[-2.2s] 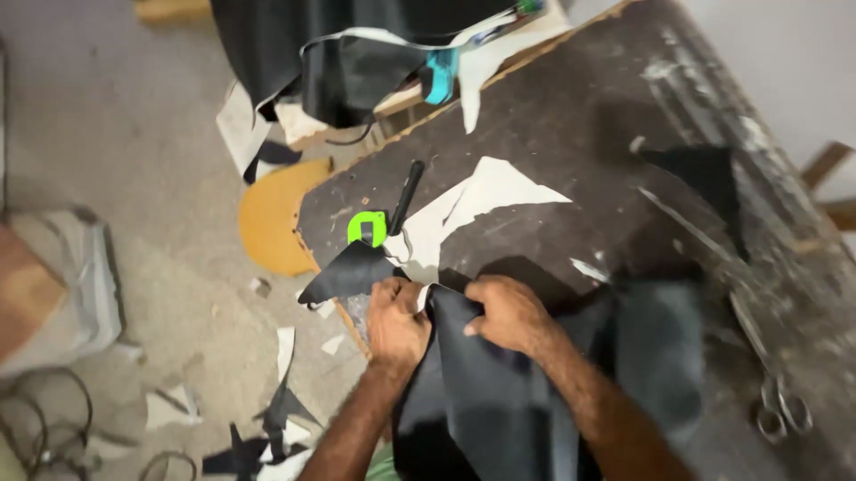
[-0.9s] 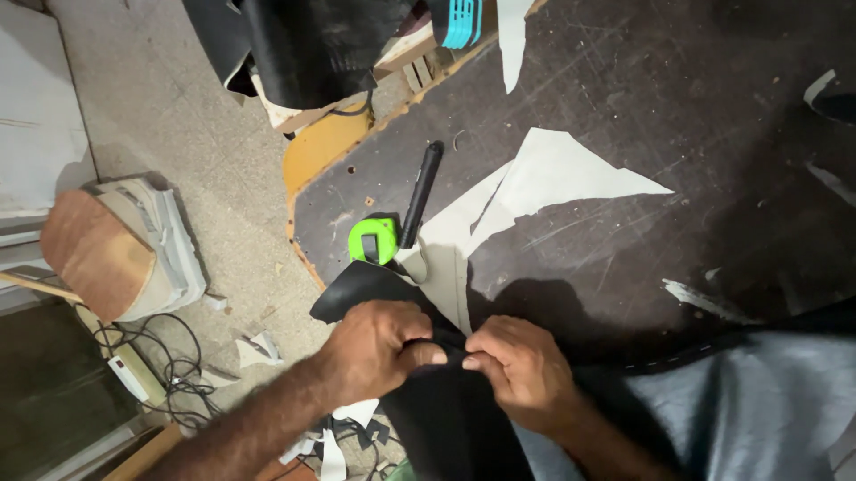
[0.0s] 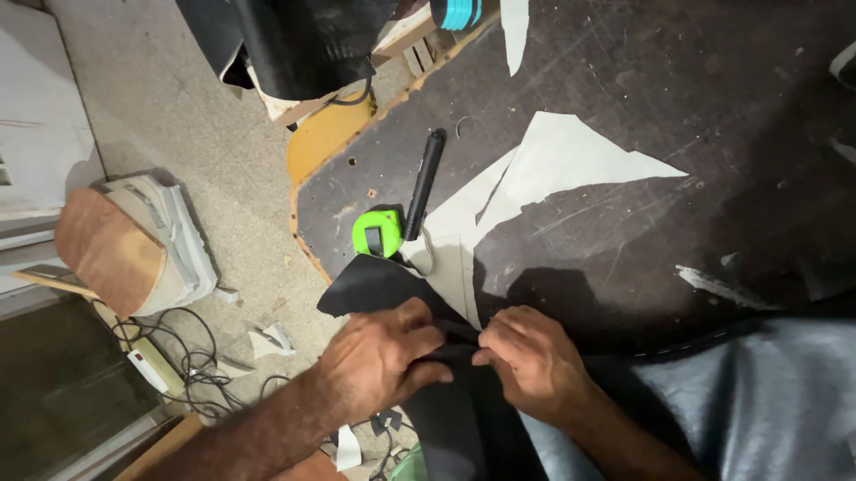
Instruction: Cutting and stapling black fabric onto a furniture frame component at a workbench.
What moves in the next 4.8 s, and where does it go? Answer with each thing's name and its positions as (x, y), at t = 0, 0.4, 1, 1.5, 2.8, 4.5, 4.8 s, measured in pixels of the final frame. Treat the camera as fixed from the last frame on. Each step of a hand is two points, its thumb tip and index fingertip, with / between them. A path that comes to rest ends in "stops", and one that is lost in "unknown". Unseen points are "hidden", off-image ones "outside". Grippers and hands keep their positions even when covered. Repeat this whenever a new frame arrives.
black fabric-covered panel: (642, 408) (642, 407) (636, 401) (657, 449) hidden hidden hidden
left hand: (446, 373)/(438, 343) (466, 353)/(433, 354) (456, 308)/(407, 312) (450, 321)/(428, 348) outside outside outside
right hand: (479, 342)/(492, 355) (479, 347)/(495, 356) (483, 326)/(503, 333) (493, 342)/(523, 362) outside outside outside

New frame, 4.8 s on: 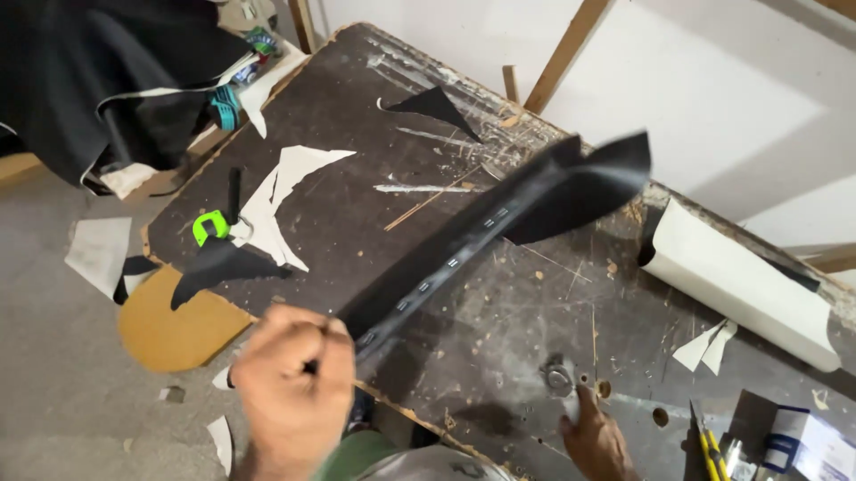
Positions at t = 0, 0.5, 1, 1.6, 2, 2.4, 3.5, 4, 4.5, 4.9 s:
black fabric-covered panel: (475, 240) (357, 244) (395, 309) (421, 297) (411, 291) (417, 304) (440, 272) (434, 270) (440, 272) (433, 268)
pneumatic staple gun: (564, 390) (609, 438) stops
large metal scissors: (520, 186) (520, 186) (520, 186) (520, 186) (517, 180) (526, 190) (498, 461) (456, 474) (448, 463) (431, 444)
left hand: (335, 322)/(324, 367) (187, 285)/(189, 312) (449, 462)/(447, 465) (408, 366)/(399, 316) (408, 352)/(388, 306) (368, 369)/(339, 335) (422, 397)/(410, 397) (416, 408)/(410, 406) stops
right hand: (568, 423)/(577, 387) (517, 391)/(520, 376) (509, 364)/(519, 347) (549, 288)/(551, 278) (537, 231)/(543, 221) (535, 243)/(549, 247) outside outside outside outside

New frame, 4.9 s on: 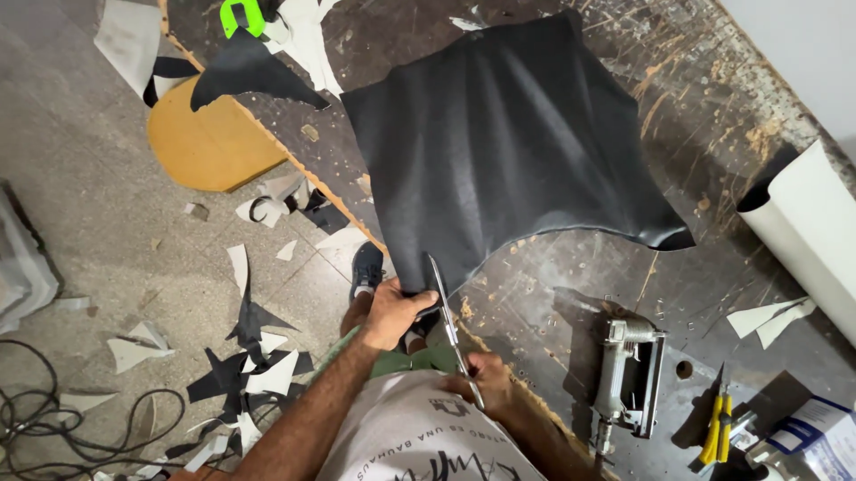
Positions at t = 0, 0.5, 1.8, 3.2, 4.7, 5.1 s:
black fabric-covered panel: (498, 144) (495, 145) (526, 155) (528, 149) (535, 123) (529, 129)
large metal scissors: (451, 331) (444, 321) (418, 242) (411, 107) (392, 143) (395, 141)
black fabric offcut with white backing: hidden hidden hidden (363, 140) (310, 150) (349, 135)
left hand: (438, 296)/(431, 292) (431, 296)/(428, 291) (439, 150)/(439, 93) (358, 187)/(360, 184) (282, 190)/(229, 193) (351, 93)/(344, 51)
right hand: (438, 381)/(447, 380) (433, 371)/(451, 373) (400, 290)/(419, 306) (380, 142)/(390, 172) (355, 173)/(357, 209) (371, 180)/(366, 206)

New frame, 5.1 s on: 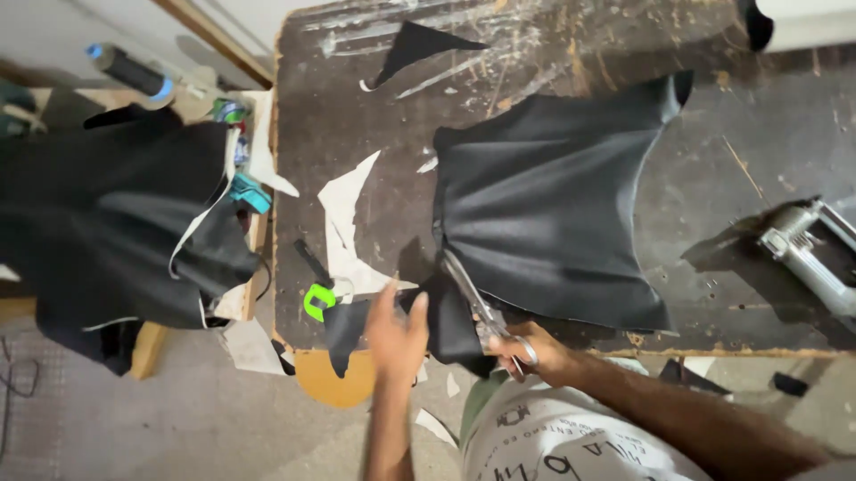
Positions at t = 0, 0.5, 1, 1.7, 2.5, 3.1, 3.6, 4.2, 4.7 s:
black fabric-covered panel: (548, 207) (553, 207) (551, 207) (546, 206) (552, 213) (527, 239) (621, 271) (652, 251) (647, 223)
large metal scissors: (481, 310) (486, 311) (456, 276) (701, 221) (744, 161) stops
black fabric offcut with white backing: (448, 327) (450, 325) (443, 328) (430, 311) stops
left hand: (425, 303)/(396, 282) (438, 257)/(436, 260) (440, 268)/(438, 270) (401, 354)/(402, 357) (556, 311)/(558, 322) (437, 294)/(438, 296) (541, 207)/(540, 208) (611, 211)/(606, 203) (625, 209)/(614, 198)
right hand: (490, 344)/(503, 361) (496, 341)/(512, 362) (464, 291)/(460, 320) (665, 262)/(677, 265) (623, 176)/(639, 134) (619, 269)/(655, 229) (607, 398)/(615, 409) (679, 205)/(671, 196) (646, 190)/(646, 189)

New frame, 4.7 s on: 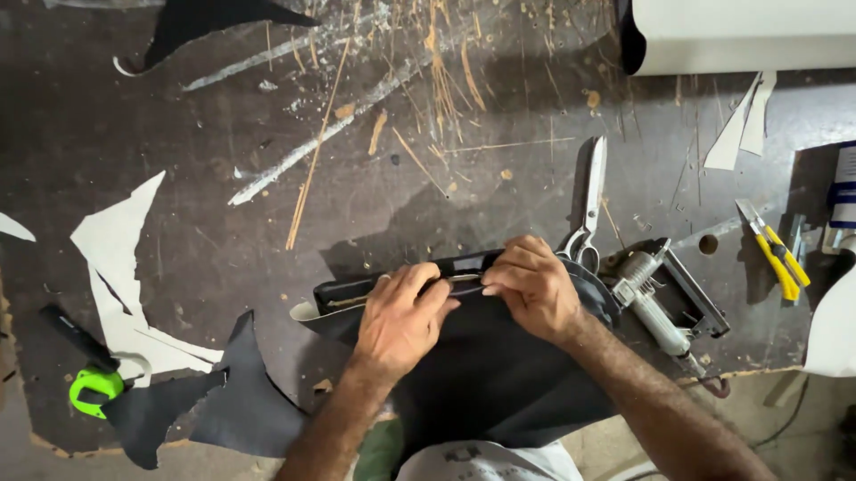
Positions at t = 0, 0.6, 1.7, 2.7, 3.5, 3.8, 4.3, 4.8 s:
black fabric-covered panel: (475, 354) (474, 353) (434, 376) (474, 350) (510, 332) (500, 329) (496, 347) (466, 363)
pneumatic staple gun: (662, 305) (662, 305) (496, 316) (668, 270) (714, 279) (714, 279) (683, 270) (571, 302)
left hand: (461, 302)/(450, 287) (453, 271)/(442, 264) (453, 265)/(449, 254) (434, 256)/(449, 245) (511, 249)/(511, 250) (505, 245)/(500, 231) (513, 250)/(510, 236) (508, 245)/(511, 247)
right hand: (482, 288)/(483, 283) (471, 268)/(484, 263) (505, 284)/(507, 329) (653, 290)/(678, 264) (522, 252)/(535, 251) (525, 247)/(540, 247) (665, 305)/(697, 276) (585, 281)/(579, 298)

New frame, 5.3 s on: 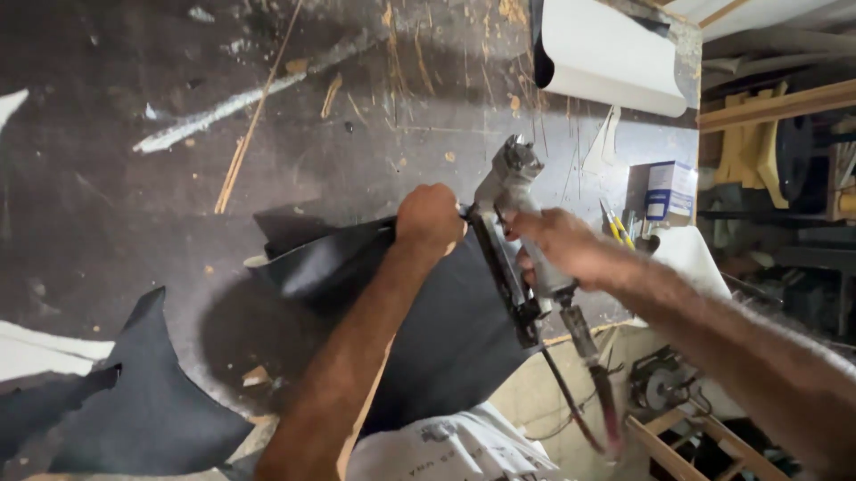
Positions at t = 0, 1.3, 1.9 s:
black fabric-covered panel: (428, 321) (489, 307) (466, 320)
pneumatic staple gun: (519, 234) (613, 289) (628, 293)
left hand: (453, 222)/(448, 218) (518, 229)/(492, 231) (529, 244)/(493, 247)
right hand: (511, 222)/(509, 247) (618, 277)/(600, 293) (629, 272)/(614, 307)

